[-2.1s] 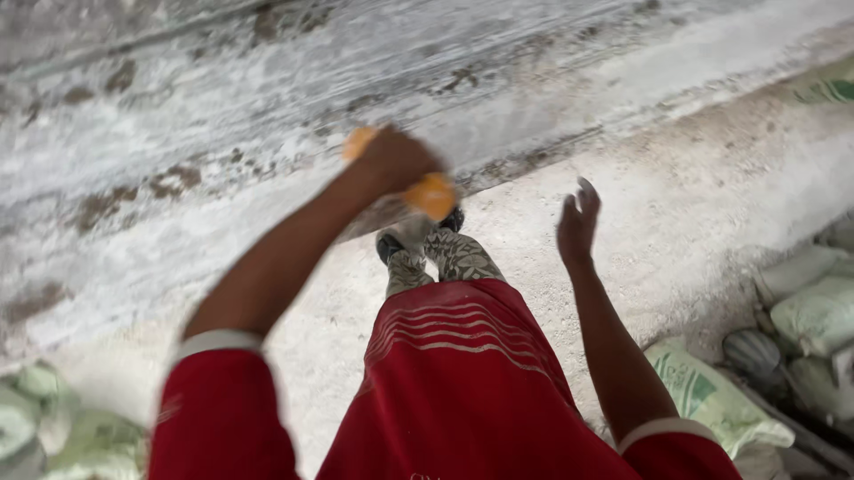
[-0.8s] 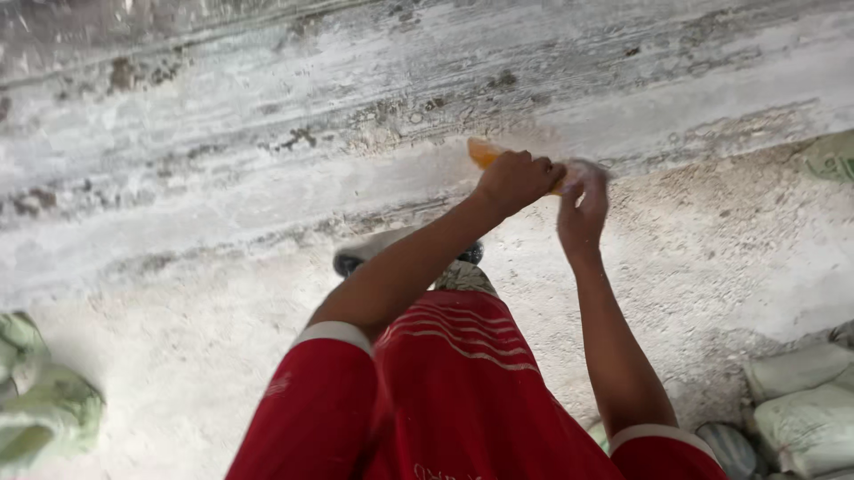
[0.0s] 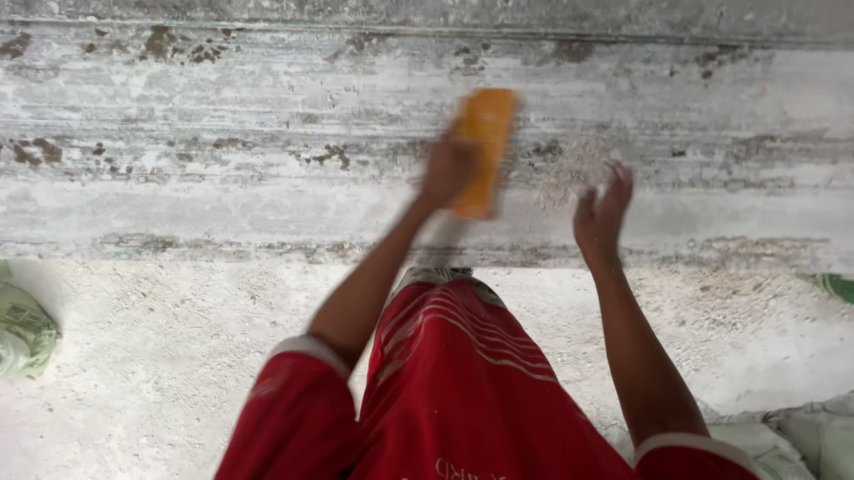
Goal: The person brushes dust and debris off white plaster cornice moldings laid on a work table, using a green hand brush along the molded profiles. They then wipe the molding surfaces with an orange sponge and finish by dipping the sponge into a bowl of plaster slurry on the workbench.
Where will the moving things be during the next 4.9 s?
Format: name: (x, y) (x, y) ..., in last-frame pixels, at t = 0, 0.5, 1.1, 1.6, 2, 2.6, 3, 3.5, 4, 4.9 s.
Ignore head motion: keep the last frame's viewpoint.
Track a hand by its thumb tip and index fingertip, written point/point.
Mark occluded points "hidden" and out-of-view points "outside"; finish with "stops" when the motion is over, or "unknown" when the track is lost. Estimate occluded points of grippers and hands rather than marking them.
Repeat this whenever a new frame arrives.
orange plastic scraper: (483, 152) (518, 130) (452, 194) (517, 146) (731, 134) (478, 255) (757, 224) (730, 259) (705, 262) (602, 212)
left hand: (476, 140)/(467, 109) (511, 106)/(505, 94) (455, 185)/(449, 190) (516, 143)/(511, 134) (733, 120)/(719, 116) (494, 260)/(482, 245) (694, 253)/(732, 228) (725, 286)/(747, 283) (698, 279)/(720, 278) (611, 196)/(591, 181)
right hand: (590, 183)/(605, 162) (607, 196)/(644, 169) (691, 219)/(690, 210) (754, 194)/(769, 169) (760, 201)/(776, 170) (777, 233)/(772, 220) (824, 287)/(833, 273) (846, 341)/(825, 329) outside outside

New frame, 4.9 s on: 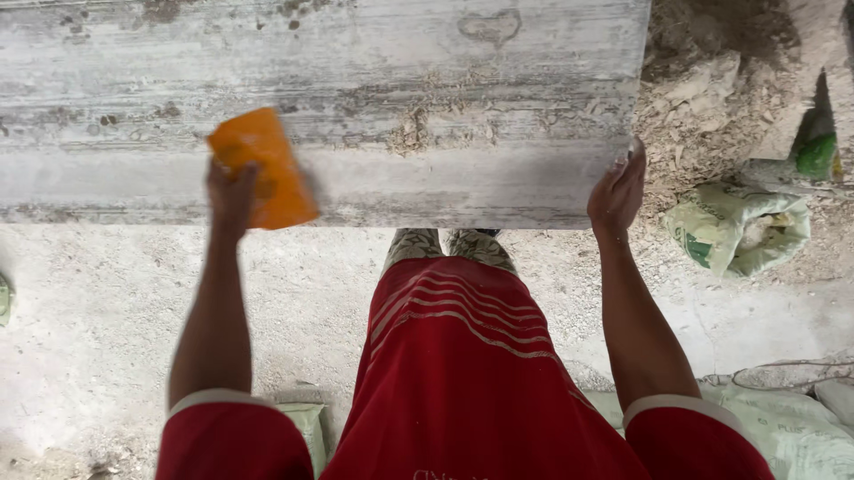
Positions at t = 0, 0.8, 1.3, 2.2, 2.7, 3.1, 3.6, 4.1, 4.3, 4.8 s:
orange plastic scraper: (264, 169) (299, 107) (524, 55) (439, 58) (410, 108) (524, 111) (598, 68) (701, 86) (744, 178) (685, 155)
left hand: (260, 153)/(247, 138) (297, 91)/(292, 63) (538, 40)/outside (438, 43)/(444, 21) (412, 91)/(412, 58) (520, 99)/(510, 67) (627, 48)/(627, 8) (733, 118)/(736, 119) (742, 161)/(768, 156) (676, 150)/(658, 146)
right hand: (623, 150)/(643, 128) (629, 168)/(644, 150) (630, 169)/(646, 155) (630, 172)/(653, 155) (626, 169)/(647, 152) (636, 170)/(652, 152) (652, 171)/(671, 150) (729, 231)/(729, 214) (709, 229)/(685, 226) (764, 134)/(739, 135)

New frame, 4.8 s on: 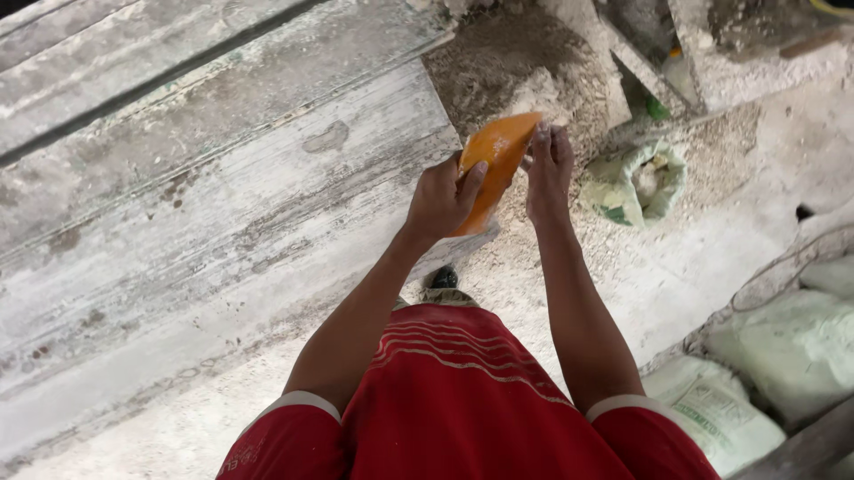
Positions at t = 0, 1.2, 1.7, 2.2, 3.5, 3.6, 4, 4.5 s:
orange plastic scraper: (494, 167) (268, 362) outside outside outside outside outside outside
left hand: (482, 167)/(477, 169) (246, 368)/(254, 356) outside outside outside outside outside outside
right hand: (544, 127)/(533, 135) (408, 186)/(410, 194) outside outside outside outside outside outside

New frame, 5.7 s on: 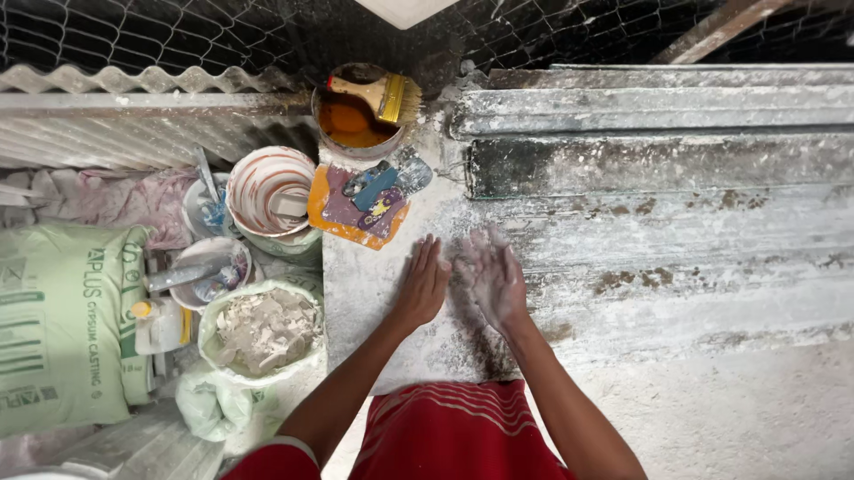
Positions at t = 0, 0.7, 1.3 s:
white bowl with red streaks: (272, 192) (272, 192) (254, 197)
left hand: (452, 260)/(441, 233) (260, 232)/(250, 242) (266, 234)/(277, 237)
right hand: (511, 245)/(489, 225) (393, 304)/(379, 284) (404, 306)/(392, 287)

